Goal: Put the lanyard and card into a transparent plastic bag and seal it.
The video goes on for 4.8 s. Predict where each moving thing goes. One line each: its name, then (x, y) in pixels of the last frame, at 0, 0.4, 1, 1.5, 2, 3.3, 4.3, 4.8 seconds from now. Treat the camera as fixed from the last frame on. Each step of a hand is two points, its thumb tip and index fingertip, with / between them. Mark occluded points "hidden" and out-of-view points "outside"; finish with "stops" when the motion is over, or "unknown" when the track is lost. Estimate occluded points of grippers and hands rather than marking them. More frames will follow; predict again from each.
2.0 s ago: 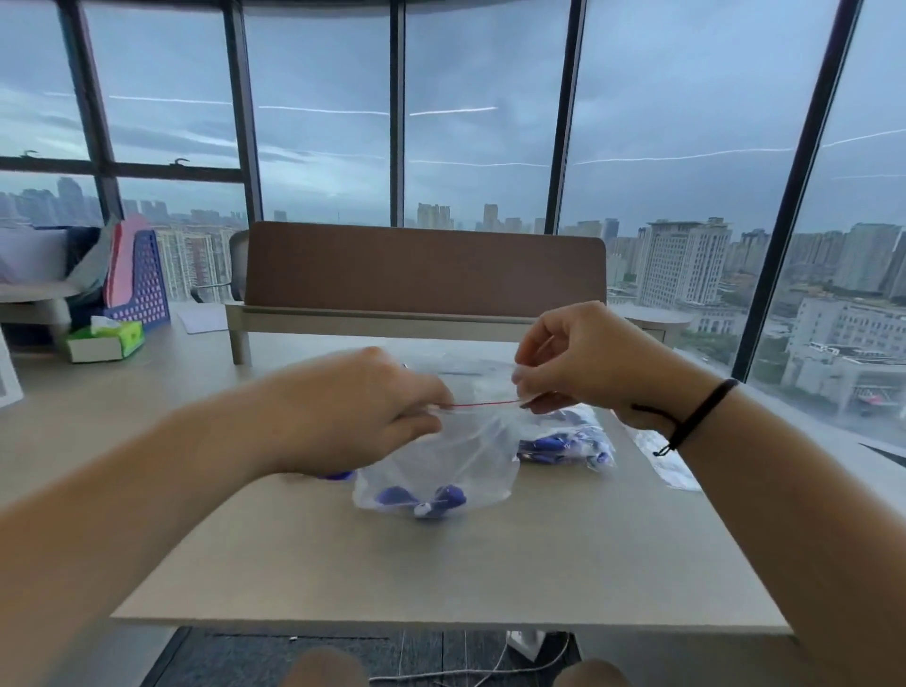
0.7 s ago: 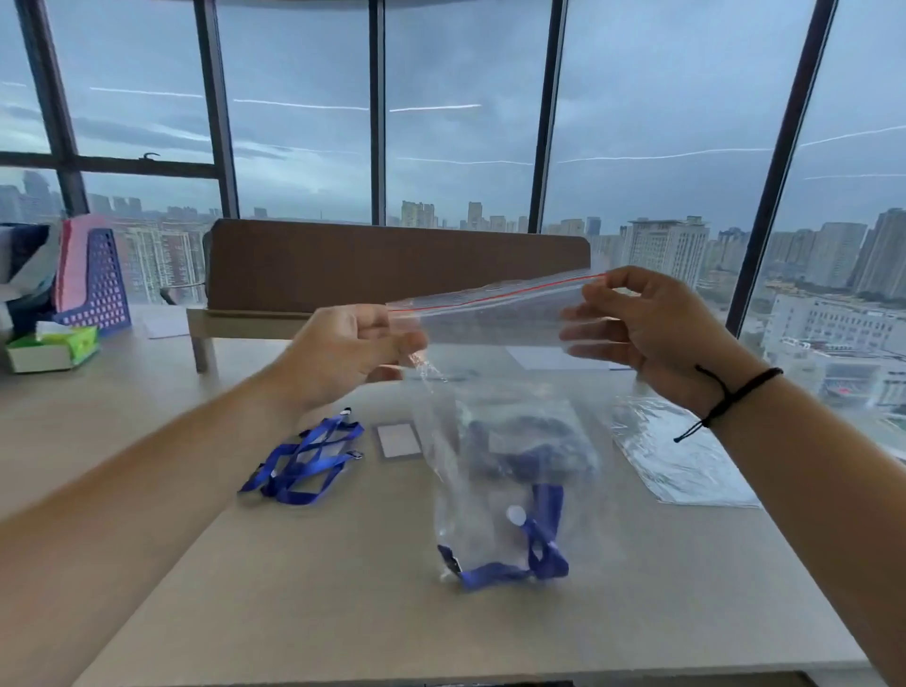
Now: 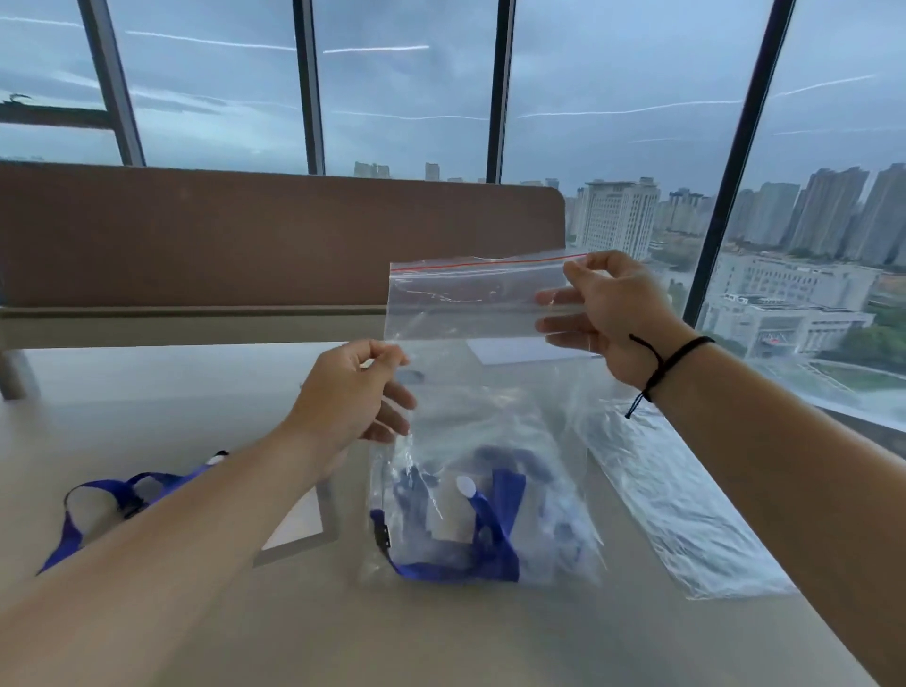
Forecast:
clear zip bag containing a lanyard and card: (488, 425) (483, 471) (477, 467) (478, 472) stops
blue lanyard: (120, 499) (120, 499) (120, 499) (120, 499) (120, 499) (94, 458) (114, 527) (167, 561)
left hand: (394, 347)/(408, 363) (426, 390)/(399, 363) (487, 466)/(485, 436) (473, 460)/(466, 432) (185, 513)/(207, 494) outside outside (92, 519)/(84, 463)
right hand: (567, 263)/(571, 268) (532, 335)/(530, 339) (478, 455)/(470, 446) (475, 466)/(470, 452) (272, 498)/(285, 462) (219, 457)/(217, 473) (120, 580)/(204, 589) (187, 502)/(165, 553)

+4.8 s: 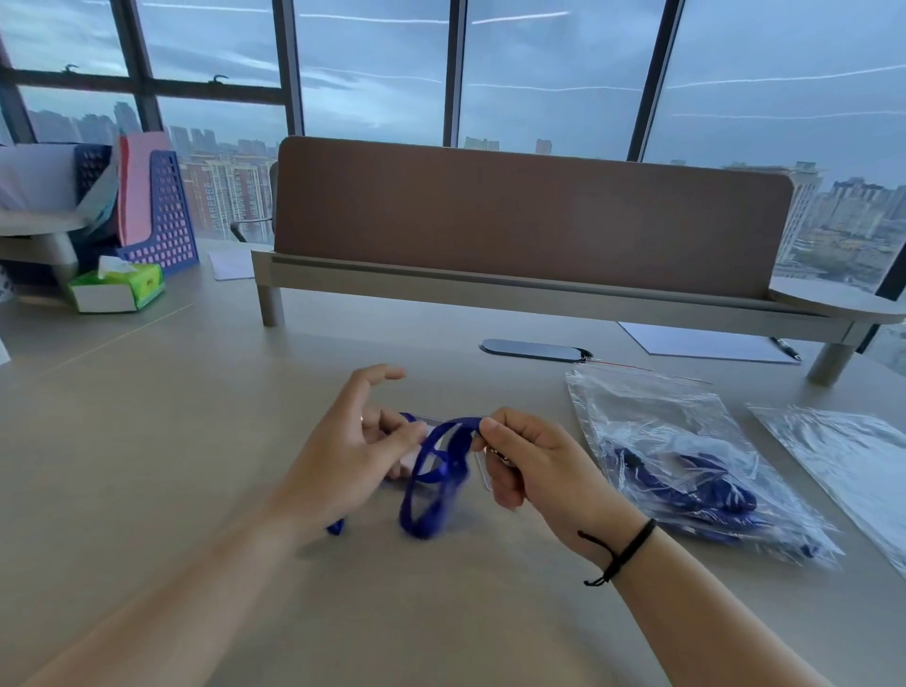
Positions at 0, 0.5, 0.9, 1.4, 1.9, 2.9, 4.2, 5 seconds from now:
blue lanyard: (439, 467) (394, 523) (387, 476) (384, 469) (403, 463) (435, 457) (791, 444) (758, 458)
white card in clear holder: (502, 444) (502, 444) (502, 444) (504, 449) (512, 424) (447, 459) (793, 439) (762, 446)
clear zip bag with red strip: (845, 475) (845, 475) (845, 475) (845, 475) (845, 475) (845, 475) outside outside
left hand: (420, 421)/(413, 380) (454, 431)/(454, 485) (399, 406)/(424, 430) (392, 385)/(401, 419) (402, 410)/(407, 427) (455, 434)/(464, 412) (806, 415)/(819, 403) (773, 424)/(786, 411)
right hand: (485, 423)/(478, 457) (458, 441)/(456, 481) (485, 430)/(518, 429) (486, 485)/(526, 451) (526, 422)/(518, 428) (463, 470)/(476, 487) (888, 418)/(893, 446) (818, 412)/(817, 414)

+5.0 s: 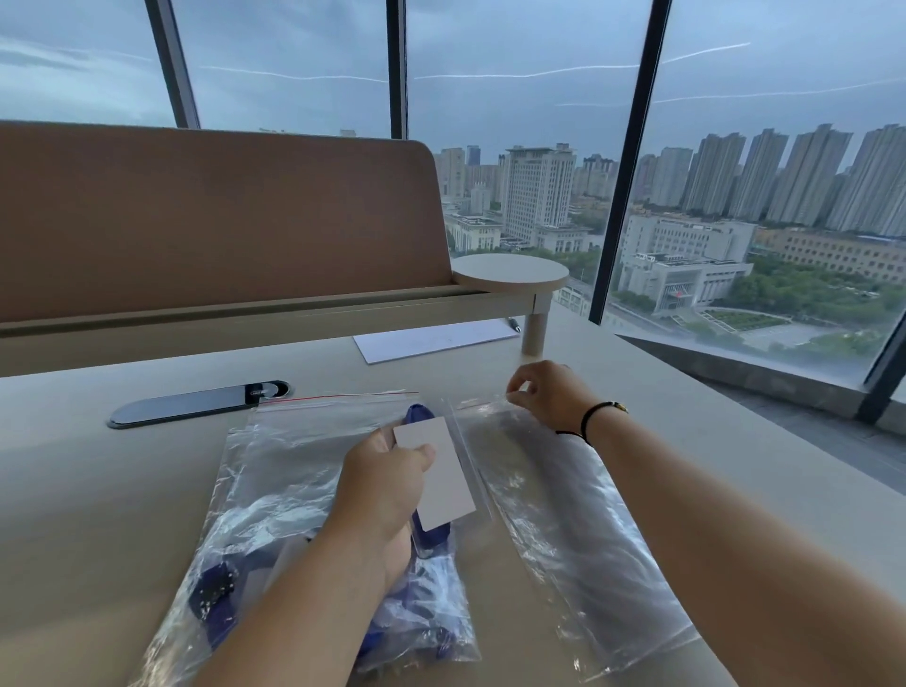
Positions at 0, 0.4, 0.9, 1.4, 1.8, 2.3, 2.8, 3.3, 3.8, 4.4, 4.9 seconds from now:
blue lanyard: (425, 496) (411, 479) (198, 521) outside outside outside outside outside outside outside outside
white card in clear holder: (436, 473) (424, 448) (242, 487) outside outside outside hidden hidden hidden hidden outside
clear zip bag with red strip: (566, 524) (585, 512) (465, 467) (177, 659) outside outside outside outside outside outside outside
left hand: (430, 450)/(435, 433) (414, 419)/(413, 401) (211, 466)/(229, 434) outside outside outside outside outside outside outside outside
right hand: (511, 396)/(511, 399) (503, 371)/(521, 386) (394, 389)/(361, 375) outside outside outside/(11, 641) outside/(29, 638) outside outside outside/(61, 683) (21, 668)/(42, 660)

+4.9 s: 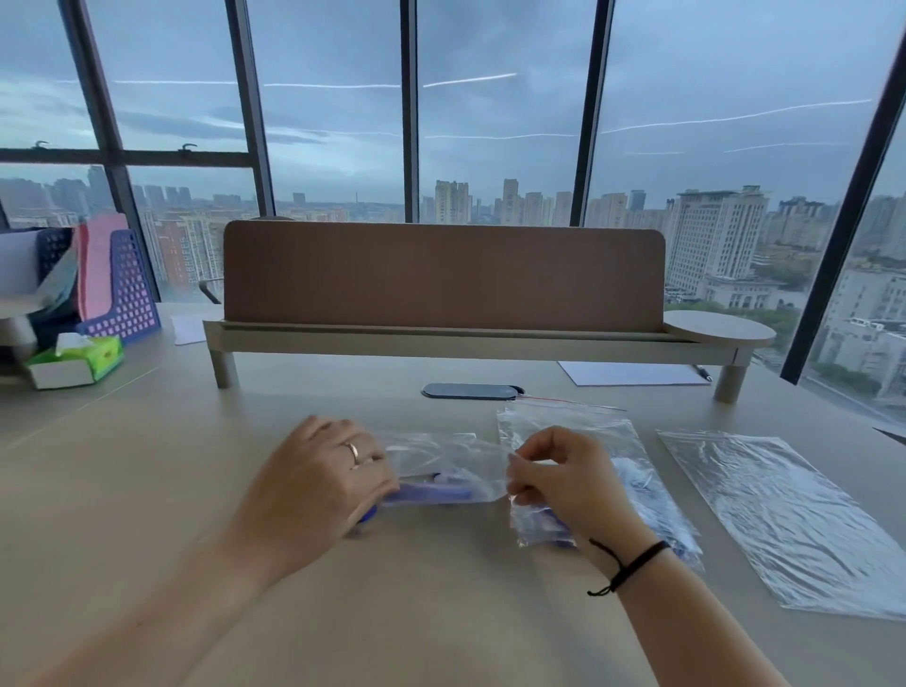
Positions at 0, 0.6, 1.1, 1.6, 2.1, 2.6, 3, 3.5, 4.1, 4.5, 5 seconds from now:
blue lanyard: (425, 492) (392, 506) outside (479, 686) (647, 509) (604, 467) (573, 498) stops
white card in clear holder: (442, 492) (430, 538) hidden hidden (727, 553) (649, 478) (620, 500) (614, 490) stops
clear zip bag with red strip: (436, 467) (422, 438) (469, 450) (503, 456) (621, 400) (617, 424) (597, 474) (589, 487) (589, 469) stops
left hand: (387, 487)/(380, 481) (384, 366)/(352, 377) (349, 257)/(366, 250) (405, 287)/(414, 306) (504, 253)/(506, 260) (546, 313)/(545, 322) (524, 382)/(527, 388) (530, 415)/(511, 395) (682, 426)/(672, 422) (658, 420)/(657, 425) (364, 479)/(368, 487)
right hand: (511, 470)/(522, 468) (519, 413)/(526, 377) (618, 250)/(627, 251) (662, 298)/(665, 307) (748, 250)/(752, 257) (681, 314)/(688, 316) (632, 384)/(633, 389) (610, 412)/(622, 406) (732, 460)/(741, 454) (681, 437)/(687, 436) (411, 504)/(422, 486)

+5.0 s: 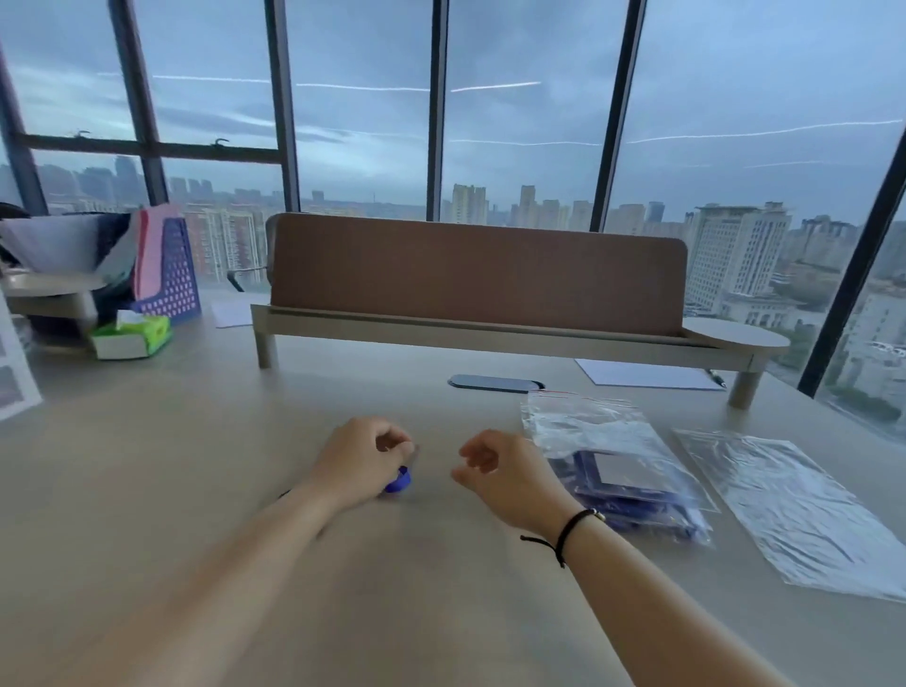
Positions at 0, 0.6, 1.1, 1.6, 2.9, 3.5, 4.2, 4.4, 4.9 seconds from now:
blue lanyard: (398, 480) (346, 468) (354, 457) (367, 427) (369, 447) (368, 484) (373, 462) (361, 472) (337, 478)
left hand: (410, 445)/(413, 452) (303, 480)/(301, 497) (331, 452)/(348, 456) (337, 373)/(360, 380) (355, 413)/(363, 444) (343, 407)/(329, 442) (389, 434)/(394, 471) (360, 442)/(379, 446) (330, 443)/(345, 443)
right hand: (452, 469)/(461, 455) (401, 488)/(389, 493) (361, 497)/(384, 443) (374, 473)/(379, 495) (407, 453)/(395, 446) (378, 463)/(396, 511) (377, 446)/(365, 450) (360, 439)/(362, 440) (345, 440)/(365, 448)

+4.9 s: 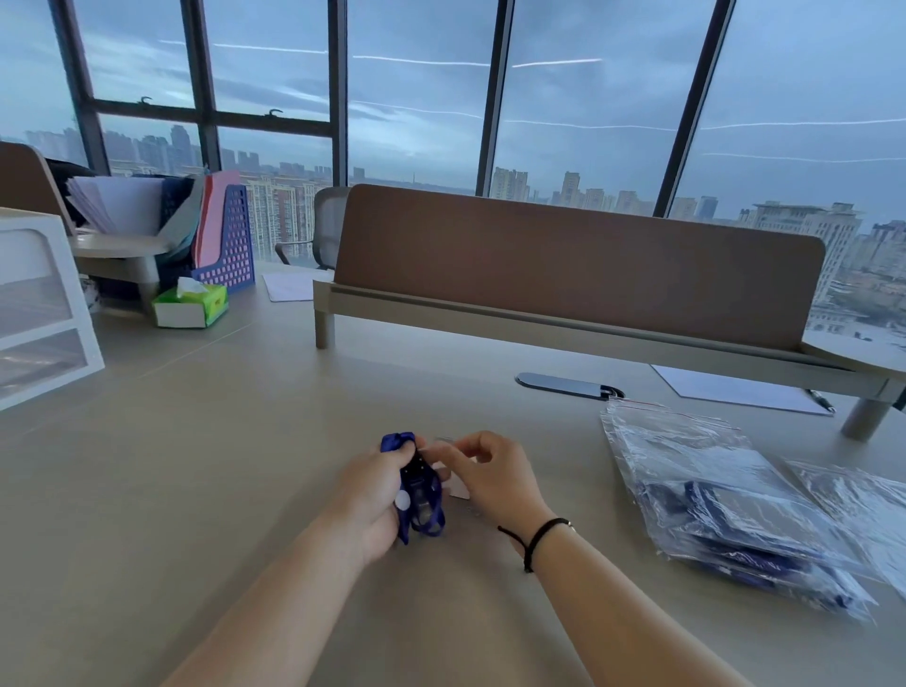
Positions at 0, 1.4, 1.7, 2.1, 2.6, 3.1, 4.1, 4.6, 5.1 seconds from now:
blue lanyard: (413, 486) (456, 494) (448, 497) (466, 510) (501, 522) (607, 509) (790, 451) (759, 466) (754, 455)
white card in clear holder: (456, 482) (537, 549) (538, 542) (525, 532) (526, 523) (643, 508) (819, 438) (783, 458) (777, 442)
clear zip bag with red strip: (864, 517) (864, 517) (864, 517) (864, 517) (864, 517) (864, 517) (864, 517) outside outside
left hand: (409, 446)/(426, 448) (456, 460)/(471, 462) (446, 463)/(463, 464) (484, 477)/(501, 482) (509, 453)/(551, 480) (634, 476)/(665, 460) (799, 452)/(812, 438) (767, 473)/(784, 456) (763, 458)/(775, 433)
right hand: (428, 447)/(447, 455) (530, 578)/(564, 508) (542, 571)/(558, 490) (546, 531)/(555, 479) (540, 518)/(547, 489) (627, 509)/(620, 476) outside/(887, 468) (869, 482)/(849, 471) (882, 452)/(877, 460)

